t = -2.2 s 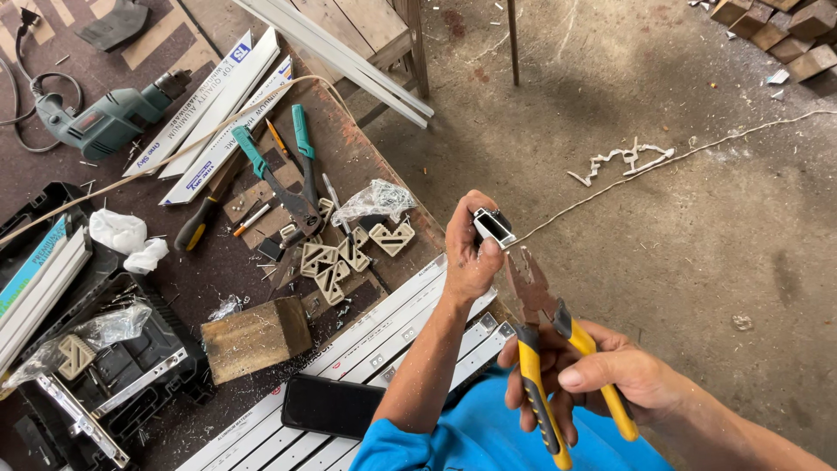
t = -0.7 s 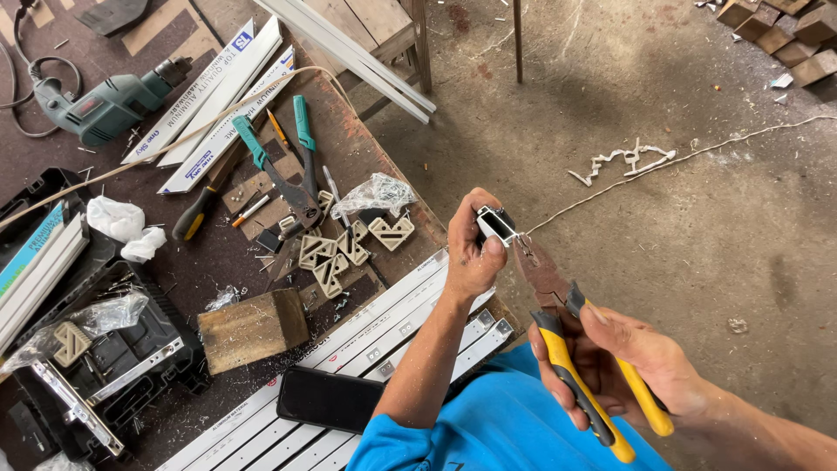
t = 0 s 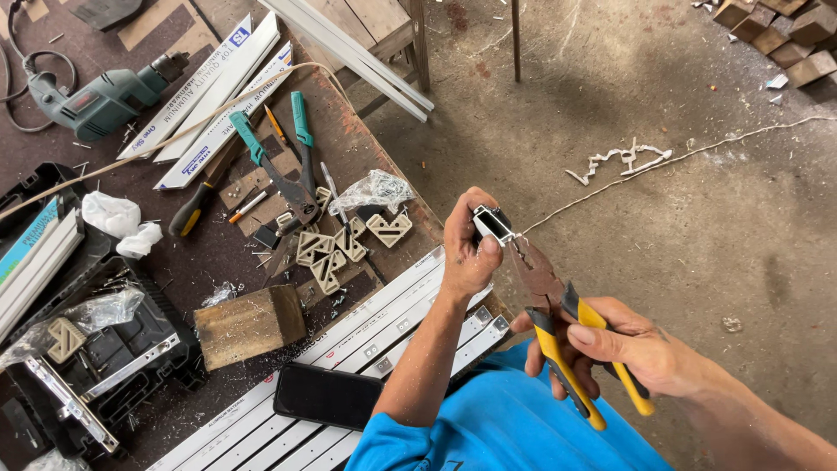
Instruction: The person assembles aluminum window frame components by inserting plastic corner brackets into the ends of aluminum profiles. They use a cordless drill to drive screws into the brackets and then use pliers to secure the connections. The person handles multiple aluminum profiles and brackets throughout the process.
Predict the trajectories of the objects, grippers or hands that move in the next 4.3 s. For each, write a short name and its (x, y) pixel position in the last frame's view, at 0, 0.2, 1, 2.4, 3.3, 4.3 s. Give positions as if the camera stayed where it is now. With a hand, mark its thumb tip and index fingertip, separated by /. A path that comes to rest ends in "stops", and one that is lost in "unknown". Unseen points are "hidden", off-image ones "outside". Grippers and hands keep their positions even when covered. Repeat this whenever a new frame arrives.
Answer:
rusty pliers with yellow and black handles: (555, 311) (558, 306) (569, 305) (540, 310) (551, 317) (597, 270)
left hand: (496, 239)/(496, 221) (496, 236)/(498, 218) (498, 237)/(498, 220) (494, 235)/(494, 215) (505, 253)/(494, 222) (510, 242)/(499, 214)
right hand: (582, 325)/(525, 323) (583, 319)/(531, 323) (594, 328)/(540, 338) (547, 356)/(510, 338) (566, 343)/(539, 357) (569, 314)/(602, 292)

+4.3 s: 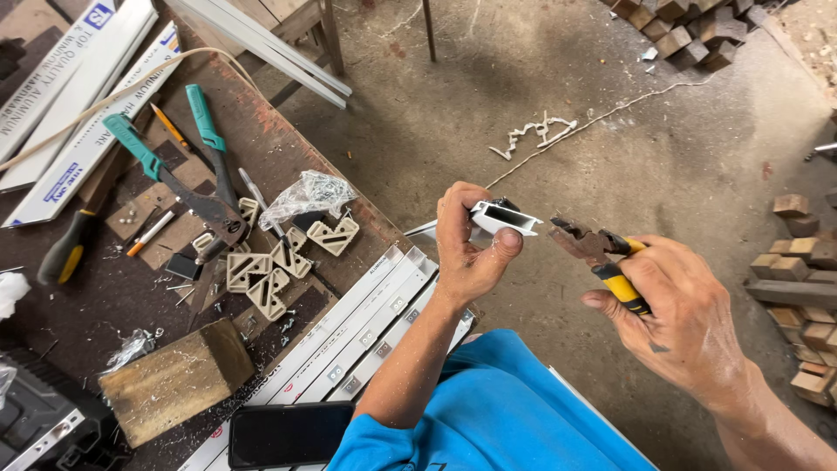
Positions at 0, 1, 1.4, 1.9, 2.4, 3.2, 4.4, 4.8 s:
white aluminum profile: (500, 221) (521, 216) (515, 213) (517, 214) (518, 217) (520, 214) (522, 211) (525, 206)
rusty pliers with yellow and black handles: (605, 254) (626, 259) (632, 246) (635, 248) (644, 252) (645, 242) (649, 250) (654, 258)
left hand: (523, 235)/(498, 211) (546, 241)/(519, 204) (544, 235)/(507, 201) (544, 236)/(511, 199) (546, 240)/(513, 203) (550, 236)/(516, 206) (551, 235)/(520, 202) (550, 231)/(519, 193)
right hand: (586, 305)/(615, 275) (602, 294)/(654, 259) (654, 273)/(667, 237) (649, 292)/(668, 226) (659, 301)/(682, 230) (676, 282)/(693, 228) (669, 291)/(690, 256) (658, 305)/(684, 239)

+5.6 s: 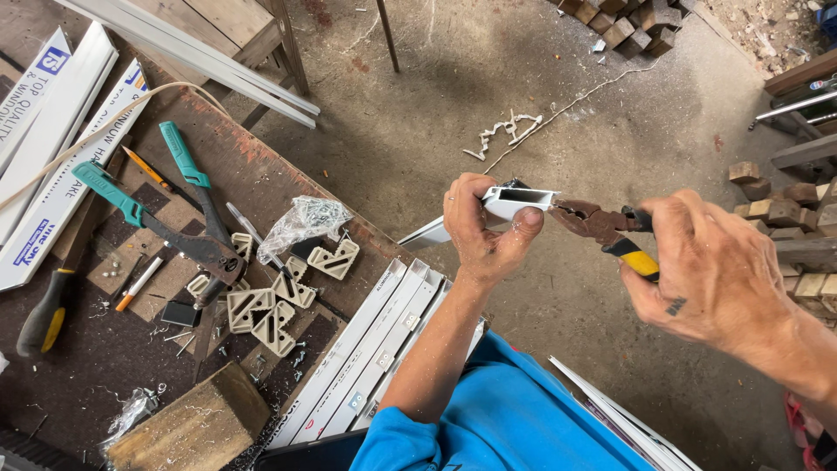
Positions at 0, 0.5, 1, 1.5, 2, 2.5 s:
white aluminum profile: (510, 204) (506, 197) (538, 145) (358, 123) (378, 183) (375, 189)
rusty pliers with yellow and black handles: (621, 233) (627, 215) (640, 148) (531, 126) (476, 148) (386, 159)
left hand: (546, 218)/(504, 194) (537, 205)/(494, 192) (586, 142)/(513, 120) (360, 98)/(325, 102) (349, 196)/(341, 214) (409, 187)/(405, 231)
right hand: (635, 270)/(655, 215) (641, 244)/(653, 186) (637, 178)/(635, 137) (543, 144)/(522, 125) (495, 155)/(468, 149) (409, 161)/(381, 170)

